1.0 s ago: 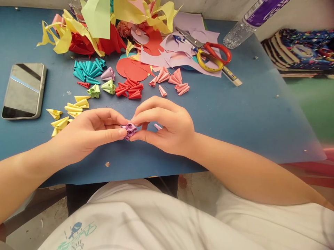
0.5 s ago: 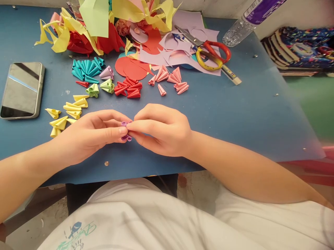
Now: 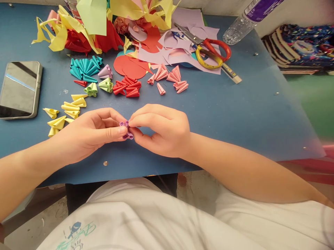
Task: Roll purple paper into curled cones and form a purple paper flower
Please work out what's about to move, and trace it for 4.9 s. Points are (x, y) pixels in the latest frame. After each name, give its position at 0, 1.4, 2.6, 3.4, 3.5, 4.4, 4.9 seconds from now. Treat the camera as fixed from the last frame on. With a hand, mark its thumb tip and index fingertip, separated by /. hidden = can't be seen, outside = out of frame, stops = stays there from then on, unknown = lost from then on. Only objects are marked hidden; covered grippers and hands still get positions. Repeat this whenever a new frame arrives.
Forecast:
left hand: (131, 129)/(127, 128) (128, 120)/(122, 120) (131, 139)/(125, 129) (132, 134)/(127, 128) (130, 133)/(126, 128) (128, 128)/(124, 126) (129, 126)/(128, 124)
right hand: (132, 127)/(131, 132) (133, 122)/(128, 119) (134, 127)/(129, 133) (130, 131)/(133, 135) (131, 130)/(133, 134) (132, 127)/(129, 131) (131, 133)/(132, 131)

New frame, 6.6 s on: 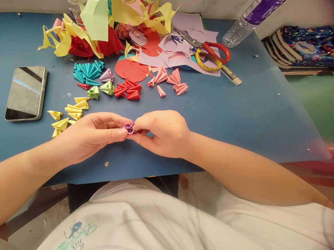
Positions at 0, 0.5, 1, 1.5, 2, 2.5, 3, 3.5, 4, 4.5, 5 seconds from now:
bunch of purple paper cones: (129, 128) (131, 131) (130, 131) (127, 129) (130, 126) (124, 123) (119, 117) (117, 112) (119, 116) (122, 121) (125, 128)
single light purple paper cone: (154, 128) (154, 128) (154, 128) (154, 128) (154, 128) (154, 128) (137, 125) (128, 122) (136, 132) (131, 130) hidden
left hand: (131, 132)/(131, 125) (134, 132)/(131, 130) (133, 132)/(132, 126) (131, 128)/(131, 124) (127, 125)/(130, 120) (125, 125)/(122, 117) (122, 114)/(120, 114) (118, 108)/(119, 109) (119, 113)/(119, 109) (123, 117)/(123, 116) (131, 130)/(130, 125)
right hand: (128, 135)/(132, 132) (134, 131)/(134, 132) (136, 128)/(134, 130) (133, 132)/(129, 129) (124, 138)/(135, 123) (150, 94)/(151, 101) (151, 126)/(140, 130) (134, 121)/(126, 120) (140, 126)/(134, 130) (135, 130)/(136, 131) (130, 132)/(130, 129)

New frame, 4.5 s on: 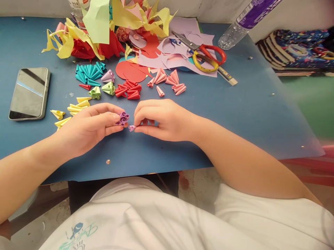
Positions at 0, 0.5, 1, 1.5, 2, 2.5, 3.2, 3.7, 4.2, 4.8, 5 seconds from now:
bunch of purple paper cones: (123, 119) (127, 126) (128, 129) (129, 134) (127, 134) (128, 138) (128, 140) (130, 138) (128, 141) stops
left hand: (125, 115)/(124, 114) (133, 127)/(131, 123) (134, 131)/(130, 127) (134, 131)/(129, 132) (136, 131)/(128, 131) (135, 137)/(127, 134) (133, 133)/(127, 139) (132, 137)/(129, 139) (129, 132)/(124, 139) (125, 132)/(122, 136) (125, 132)/(121, 138)
right hand: (136, 128)/(137, 129) (132, 130)/(131, 126) (136, 126)/(133, 132) (134, 125)/(130, 130) (135, 127)/(126, 132) (130, 132)/(129, 132) (133, 130)/(129, 135) (135, 130)/(132, 134) (131, 134)/(129, 134) (133, 130)/(129, 132) (133, 131)/(129, 131)

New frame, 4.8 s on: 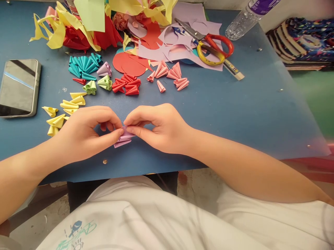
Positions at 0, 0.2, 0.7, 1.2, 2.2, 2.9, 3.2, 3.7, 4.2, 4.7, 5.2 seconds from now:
bunch of purple paper cones: (124, 138) (124, 139) (127, 142) (128, 141) (127, 140) (128, 142) (127, 143) (124, 142) (122, 129) (120, 128) (121, 134)
left hand: (122, 131)/(119, 135) (122, 131)/(117, 138) (123, 132)/(121, 134) (121, 132)/(118, 138) (124, 127)/(122, 131) (123, 133)/(126, 133) (123, 135)/(126, 135) (126, 136)/(126, 135) (126, 128)/(123, 120) (127, 131)/(122, 125) (130, 137)/(125, 134)
right hand: (130, 129)/(126, 131) (130, 130)/(125, 130) (130, 131)/(123, 129) (130, 131)/(122, 129) (128, 130)/(126, 132) (130, 136)/(130, 136) (131, 138)/(132, 135) (129, 142)/(131, 136) (132, 129)/(131, 129) (134, 125)/(130, 135) (128, 138)/(131, 133)

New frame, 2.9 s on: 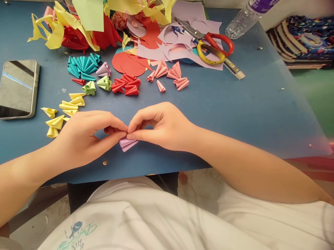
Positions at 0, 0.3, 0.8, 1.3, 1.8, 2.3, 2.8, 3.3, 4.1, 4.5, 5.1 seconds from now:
bunch of purple paper cones: (128, 143) (127, 144) (124, 143) (122, 130) (120, 128) (120, 135) (119, 129) (122, 128) (121, 133) (123, 139) (121, 148)
left hand: (123, 134)/(126, 134) (123, 136)/(126, 136) (126, 137)/(126, 136) (126, 129)/(123, 121) (127, 132)/(122, 126) (129, 138)/(125, 135) (126, 130)/(121, 126) (127, 125)/(120, 129) (132, 138)/(122, 129) (132, 142)/(126, 138) (126, 150)/(121, 148)
right hand: (130, 137)/(130, 136) (131, 139)/(132, 136) (129, 143)/(131, 137) (132, 130)/(131, 130) (134, 126)/(129, 136) (127, 139)/(130, 134) (129, 138)/(127, 132) (125, 139)/(128, 133) (125, 141)/(128, 136) (124, 145)/(132, 140) (126, 144)/(125, 143)

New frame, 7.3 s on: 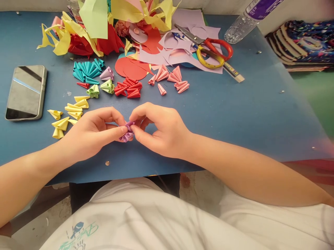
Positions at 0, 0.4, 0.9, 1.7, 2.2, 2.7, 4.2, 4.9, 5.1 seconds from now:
bunch of purple paper cones: (127, 133) (126, 130) (127, 133) (128, 135) (128, 135) (129, 140) (128, 142) (127, 140) (128, 138)
left hand: (137, 136)/(126, 130) (136, 132)/(125, 128) (134, 136)/(126, 131) (125, 128)/(123, 134) (123, 130)/(124, 133) (126, 133)/(127, 138) (124, 136)/(123, 142) (124, 134)/(123, 137) (127, 133)/(127, 134)
right hand: (134, 126)/(132, 127) (137, 126)/(133, 133) (132, 127)/(134, 133) (131, 126)/(130, 127) (130, 128)/(127, 129) (128, 137)/(131, 133) (133, 133)/(128, 137) (130, 132)/(128, 135) (133, 128)/(129, 132)

